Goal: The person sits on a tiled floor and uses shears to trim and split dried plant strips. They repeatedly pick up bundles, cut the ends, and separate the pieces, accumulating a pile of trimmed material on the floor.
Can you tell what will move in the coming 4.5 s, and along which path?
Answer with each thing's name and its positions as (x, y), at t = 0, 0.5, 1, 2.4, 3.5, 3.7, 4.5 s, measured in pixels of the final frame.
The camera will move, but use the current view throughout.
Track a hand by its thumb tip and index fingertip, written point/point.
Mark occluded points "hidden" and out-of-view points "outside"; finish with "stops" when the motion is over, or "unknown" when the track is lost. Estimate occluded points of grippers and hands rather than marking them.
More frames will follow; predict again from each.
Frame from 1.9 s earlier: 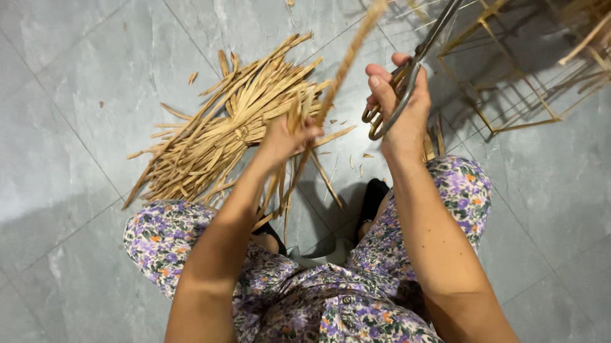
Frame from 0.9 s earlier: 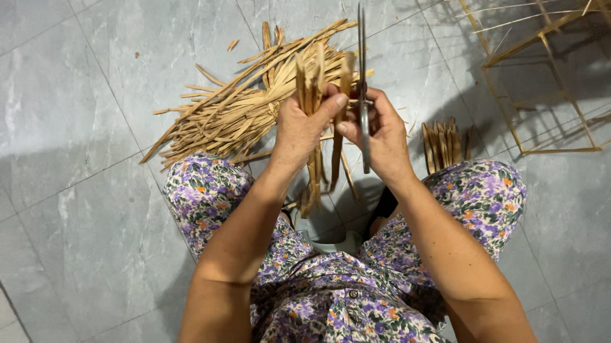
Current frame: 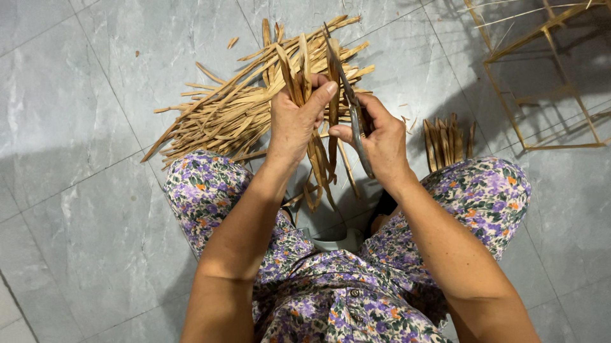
large metal shears: (351, 98) (413, 87) (432, 113) (514, 71) (384, 85) stops
handful of dried strips: (313, 119) (263, 104) (225, 124) (362, 144) (346, 111) (346, 112) (347, 118)
long flat dried strip: (327, 138) (327, 138) (327, 138) (416, 110) (364, 107) (365, 108) (366, 114)
left hand: (331, 86)/(329, 86) (252, 60)/(264, 66) (290, 78)/(291, 68) (375, 149)/(370, 130) (363, 83)/(357, 78) (363, 84)/(358, 81) (364, 89)/(360, 83)
right hand: (331, 131)/(345, 98) (395, 90)/(390, 85) (429, 83)/(417, 96) (465, 74)/(498, 53) (362, 121)/(387, 81) (360, 121)/(384, 84) (363, 116)/(378, 89)

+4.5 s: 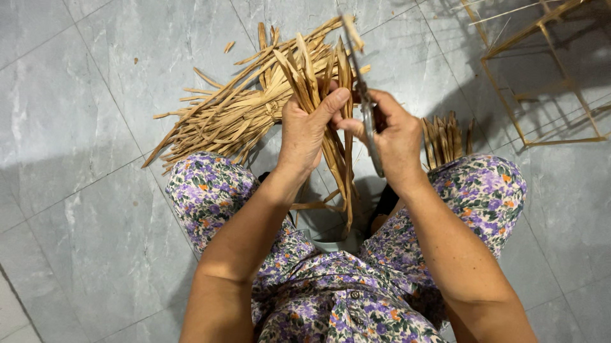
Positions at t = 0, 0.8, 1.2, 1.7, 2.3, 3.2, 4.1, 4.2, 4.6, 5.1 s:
large metal shears: (362, 92) (424, 101) (426, 59) (423, 65) (459, 76) (396, 69) (373, 81) stops
handful of dried strips: (325, 124) (310, 144) (323, 155) (319, 156) (337, 120) (350, 105) (328, 113) stops
single dried strip: (339, 165) (339, 165) (339, 165) (322, 159) (360, 131) (386, 122) (349, 96) stops
left hand: (341, 94)/(337, 88) (332, 94)/(320, 97) (344, 132)/(326, 118) (328, 131)/(320, 129) (357, 87)/(350, 85) (372, 117)/(366, 98) (347, 78)/(345, 77) stops
right hand: (341, 122)/(357, 93) (399, 86)/(405, 87) (398, 68)/(405, 68) (398, 71)/(405, 66) (432, 77)/(433, 67) (375, 94)/(376, 80) (347, 108)/(375, 72) (345, 108)/(374, 70) (343, 109)/(366, 76) (350, 106)/(362, 88)

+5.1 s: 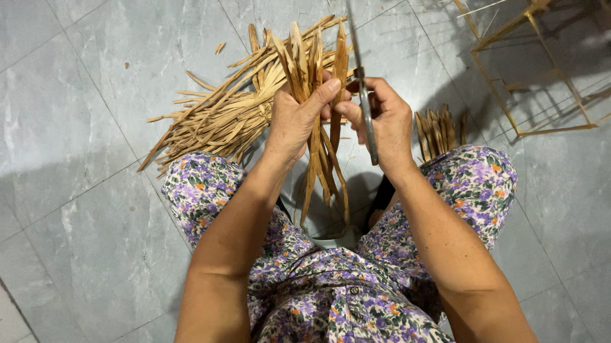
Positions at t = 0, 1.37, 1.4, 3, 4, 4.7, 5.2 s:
large metal shears: (361, 81) (521, 168) (515, 178) (489, 106) (403, 113) (348, 98) (348, 76)
large tied bundle of dried strips: (248, 103) (248, 103) (248, 103) (248, 103) (260, 105) (270, 110) (270, 110)
handful of long dried strips: hidden hidden hidden (208, 107) (239, 138) (310, 119) (308, 126)
left hand: (333, 82)/(332, 79) (189, 81)/(192, 56) (182, 81)/(189, 57) (221, 71)/(221, 72) (269, 106)/(259, 91) (259, 113)/(257, 103) (353, 313)/(378, 302)
right hand: (338, 109)/(351, 89) (513, 150)/(535, 128) (513, 150)/(535, 128) (478, 139)/(492, 115) (405, 139)/(419, 110) (341, 118)/(348, 98) (344, 100)/(349, 81)

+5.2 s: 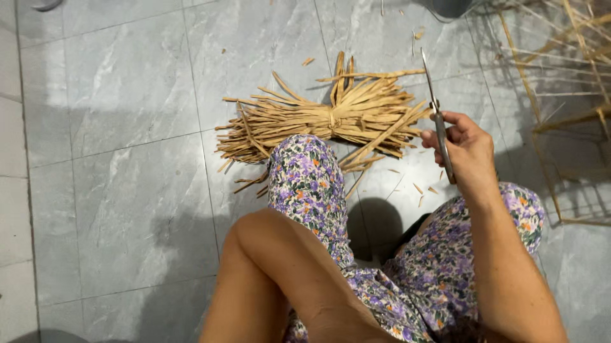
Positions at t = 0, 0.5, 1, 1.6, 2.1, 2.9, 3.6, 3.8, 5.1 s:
large metal shears: (436, 112) (448, 113) (495, 137) (490, 161) (496, 148) (478, 122) (428, 135) stops
handful of long dried strips: (368, 151) (368, 151) (368, 151) (349, 166) (375, 154) (407, 152) (393, 133) (394, 133) (397, 136)
left hand: outside outside (400, 82)/(397, 79) (353, 168)/(349, 158) (387, 158)/(387, 155) (420, 152)/(418, 147) (408, 125)/(405, 118) (409, 127)/(406, 119) (411, 134)/(410, 127)
right hand: (425, 134)/(433, 118) (435, 134)/(443, 117) (478, 136)/(485, 127) (480, 130)/(482, 134) (488, 132)/(496, 126) (443, 132)/(465, 116) (406, 157)/(423, 134) (402, 156)/(421, 134) (407, 149)/(417, 139)

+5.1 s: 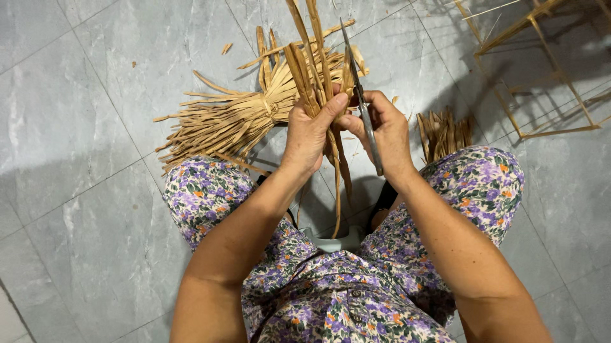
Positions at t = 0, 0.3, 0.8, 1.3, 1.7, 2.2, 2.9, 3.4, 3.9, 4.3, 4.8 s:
large metal shears: (360, 95) (381, 78) (441, 60) (440, 60) (400, 65) (397, 72) (446, 65) (413, 69) (371, 88) (350, 97) (348, 95)
handful of long dried strips: (325, 105) (328, 106) (339, 109) (388, 123) (355, 146) (331, 113) (345, 122) (345, 125) (320, 116) stops
left hand: (339, 97)/(337, 88) (343, 103)/(344, 95) (350, 114)/(356, 113) (373, 161)/(374, 156) (328, 99)/(334, 85) (335, 93)/(339, 91) (354, 115)/(355, 103) (356, 116)/(352, 95) (330, 98)/(333, 90) (330, 96)/(331, 84) (332, 97)/(333, 85)
right hand: (339, 117)/(349, 101) (351, 107)/(367, 82) (404, 75)/(427, 52) (411, 67)/(440, 37) (366, 95)/(383, 67) (368, 95)/(391, 62) (403, 76)/(424, 58) (375, 94)/(401, 68) (348, 120)/(375, 77) (332, 134)/(353, 93) (333, 131)/(351, 96)

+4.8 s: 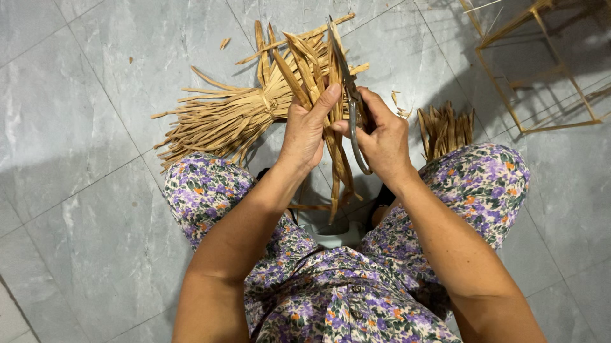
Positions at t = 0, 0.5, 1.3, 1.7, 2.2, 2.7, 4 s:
large metal shears: (350, 88) (352, 89) (378, 83) (388, 72) (407, 70) (405, 73) (368, 93)
handful of long dried strips: (323, 110) (322, 111) (344, 124) (355, 126) (338, 125) (333, 124) (324, 120)
left hand: (333, 89)/(335, 77) (334, 92)/(336, 83) (363, 114)/(360, 92) (372, 128)/(358, 85) (364, 119)/(358, 108) (350, 108)/(352, 100) (336, 98)/(334, 100)
right hand: (334, 125)/(354, 88) (335, 123)/(351, 91) (356, 106)/(376, 75) (363, 99)/(382, 69) (374, 102)/(391, 69) (372, 104)/(392, 71) (341, 125)/(368, 82)

